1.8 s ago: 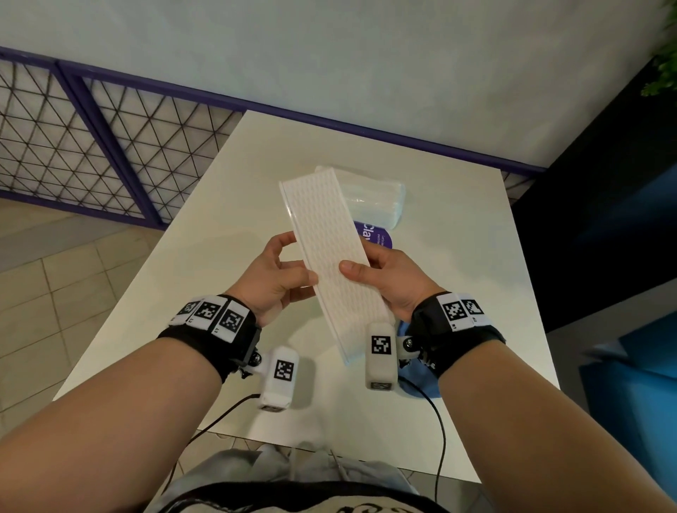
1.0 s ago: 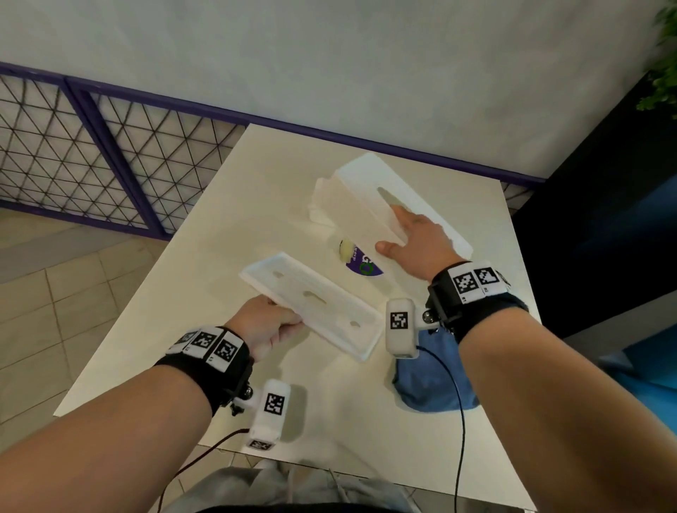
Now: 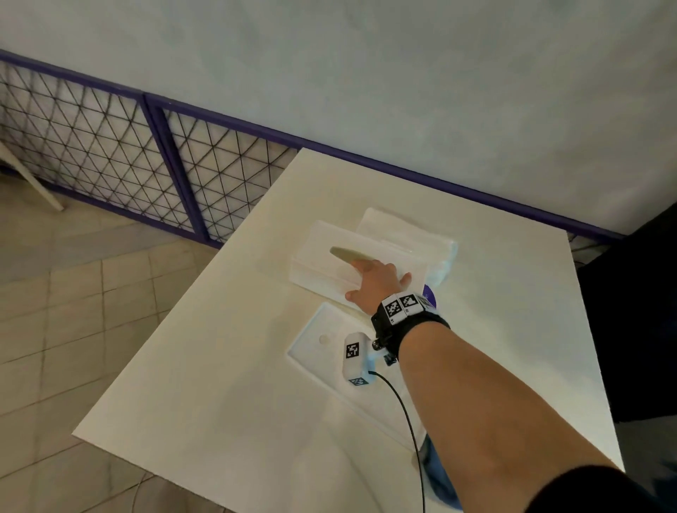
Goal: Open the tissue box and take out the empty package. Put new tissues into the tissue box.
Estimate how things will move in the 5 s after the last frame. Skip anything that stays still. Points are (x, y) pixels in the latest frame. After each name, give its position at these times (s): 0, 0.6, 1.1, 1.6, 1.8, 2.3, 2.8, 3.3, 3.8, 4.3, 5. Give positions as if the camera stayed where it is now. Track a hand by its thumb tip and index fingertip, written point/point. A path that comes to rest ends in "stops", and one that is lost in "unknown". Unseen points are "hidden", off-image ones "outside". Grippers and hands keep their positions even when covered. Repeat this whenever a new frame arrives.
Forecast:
white tissue box cover: (378, 276) (353, 272) stops
clear plastic tissue package: (413, 239) (413, 239) (363, 252) (314, 264) (295, 269) (214, 334) (231, 365) (235, 367) (233, 366) (219, 360) (170, 353)
stack of white tissues: hidden hidden hidden hidden hidden hidden hidden hidden hidden (223, 368) (334, 325)

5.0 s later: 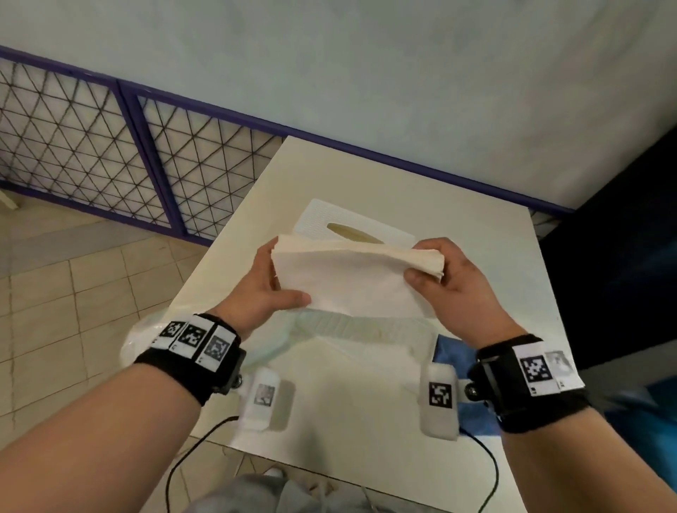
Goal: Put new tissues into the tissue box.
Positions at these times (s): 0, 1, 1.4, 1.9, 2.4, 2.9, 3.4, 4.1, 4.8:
stack of white tissues: (357, 277) (378, 323) (386, 316) (384, 321) (385, 323) (386, 324) (386, 321) (382, 319) (374, 333)
left hand: (311, 302)/(288, 244) (340, 318)/(332, 303) (343, 312)/(327, 284) (341, 326)/(338, 293) (333, 325)/(335, 288) (319, 317)/(327, 288) (333, 333)/(336, 286) (333, 328)/(327, 292) (331, 316)/(320, 300)
right hand: (405, 270)/(410, 257) (417, 342)/(422, 329) (419, 337)/(425, 323) (423, 346)/(428, 319) (426, 348)/(428, 320) (424, 343)/(426, 317) (424, 340)/(422, 317) (424, 347)/(426, 327) (410, 344)/(424, 335)

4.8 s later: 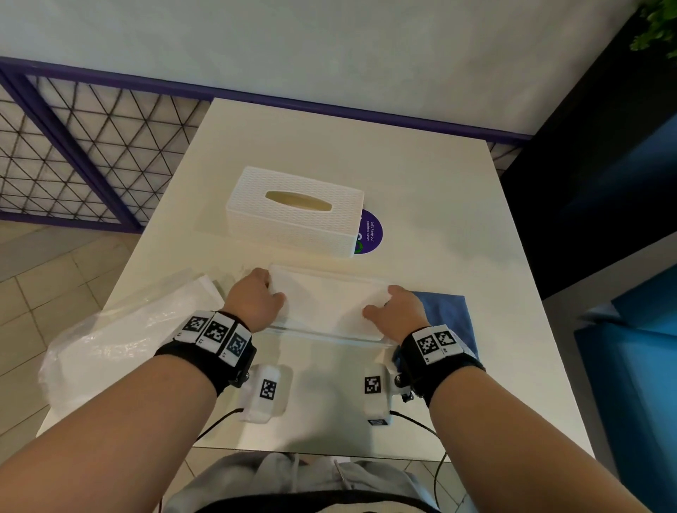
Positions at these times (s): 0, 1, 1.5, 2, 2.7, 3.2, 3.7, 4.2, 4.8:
clear plastic tissue package: (122, 341) (115, 349) (114, 352) (127, 346) (89, 352) stops
stack of white tissues: (328, 303) (313, 305) (313, 305) (313, 305) (313, 305) (313, 305) (313, 305) (313, 305) hidden
stack of white tissues: hidden (153, 301) (130, 317) (136, 301) (253, 248) (319, 297) (313, 296) (326, 284) (310, 299)
left hand: (280, 293)/(268, 278) (167, 387)/(120, 324) (164, 382)/(116, 324) (166, 388)/(116, 332) (166, 254)/(228, 245) (279, 308)/(277, 270) (274, 309)/(270, 273) (291, 276)/(267, 255) (274, 278)/(255, 252)
right hand: (368, 306)/(384, 294) (171, 309)/(194, 293) (154, 323)/(171, 303) (168, 256)/(193, 227) (305, 232)/(310, 219) (356, 316)/(370, 276) (354, 310)/(365, 281) (359, 283)/(389, 256) (353, 273)/(374, 242)

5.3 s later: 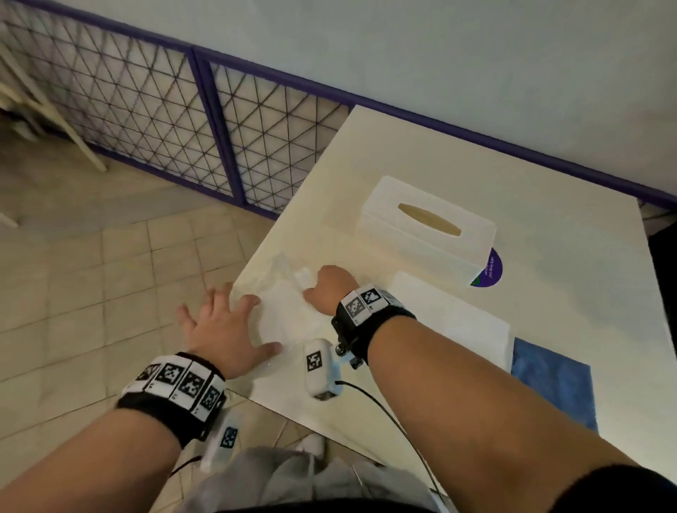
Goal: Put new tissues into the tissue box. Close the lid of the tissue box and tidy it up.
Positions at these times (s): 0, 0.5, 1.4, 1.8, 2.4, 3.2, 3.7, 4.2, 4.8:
clear plastic tissue package: (273, 312) (262, 308) (305, 288) stops
stack of white tissues: (291, 301) (285, 287) (435, 234) (478, 302) (461, 320) (453, 321) (454, 314) stops
left hand: (284, 341)/(257, 296) (284, 338)/(255, 290) (385, 276)/(348, 226) (406, 289)/(420, 274) (406, 296)/(396, 276) (386, 332)/(390, 282) (378, 338)/(376, 287) unknown
right hand: (307, 292)/(317, 296) (302, 264)/(304, 259) (495, 198)/(496, 193) (521, 330)/(530, 325) (506, 337)/(525, 314) (499, 341)/(497, 338) (524, 312)/(542, 301) unknown

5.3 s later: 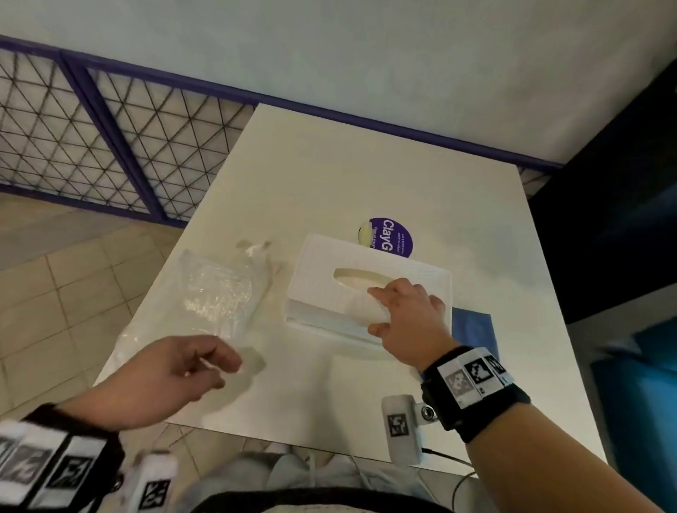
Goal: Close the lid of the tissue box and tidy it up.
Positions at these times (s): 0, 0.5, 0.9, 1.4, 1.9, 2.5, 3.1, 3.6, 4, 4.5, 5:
stack of white tissues: (359, 293) (359, 293) (359, 293) (359, 293) (359, 293) (373, 283) (377, 285) (375, 278) (375, 278) (375, 278) (359, 272)
left hand: (220, 381)/(240, 373) (301, 290)/(311, 275) (307, 292)/(315, 269) (296, 285)/(303, 263) (303, 282)/(293, 257) (299, 273)/(296, 278) (298, 276)/(289, 288) (289, 289)/(301, 253) (302, 278)/(311, 243) stops
right hand: (369, 320)/(370, 283) (366, 326)/(365, 295) (432, 303)/(433, 281) (419, 297)/(427, 267) (430, 294)/(427, 285) (432, 290)/(432, 279) (427, 295)/(431, 283) (431, 313)/(432, 266) (431, 299)/(428, 261) (365, 274)/(371, 262) (361, 274)/(366, 268)

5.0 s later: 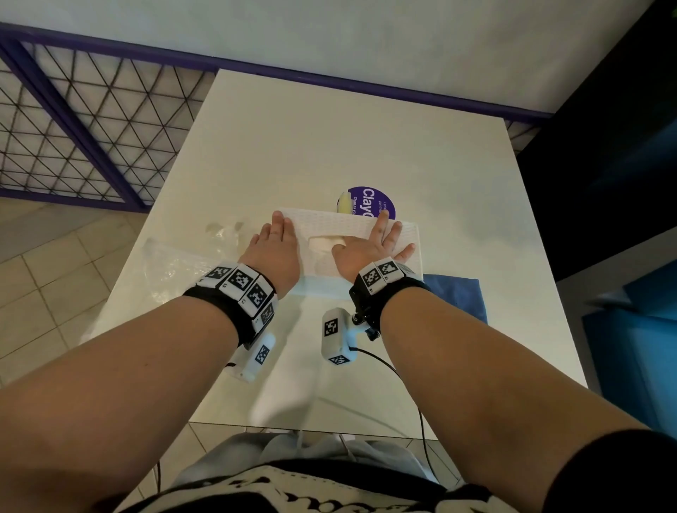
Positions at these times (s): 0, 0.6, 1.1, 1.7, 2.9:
white tissue box cover: (343, 253) (343, 251) (346, 253) (353, 226) (340, 232)
clear plastic tissue package: (175, 270) (175, 270) (175, 270) (175, 270) (186, 260)
stack of white tissues: (327, 248) (335, 240) (348, 242) (354, 218) (335, 220)
left hand: (276, 256)/(283, 218) (277, 256)/(284, 218) (293, 262)/(287, 254) (288, 250)/(304, 232) (153, 253)/(136, 245)
right hand: (340, 248)/(346, 241) (352, 232)/(346, 232) (370, 255)/(396, 221) (371, 244)/(397, 220) (235, 241)/(242, 243)

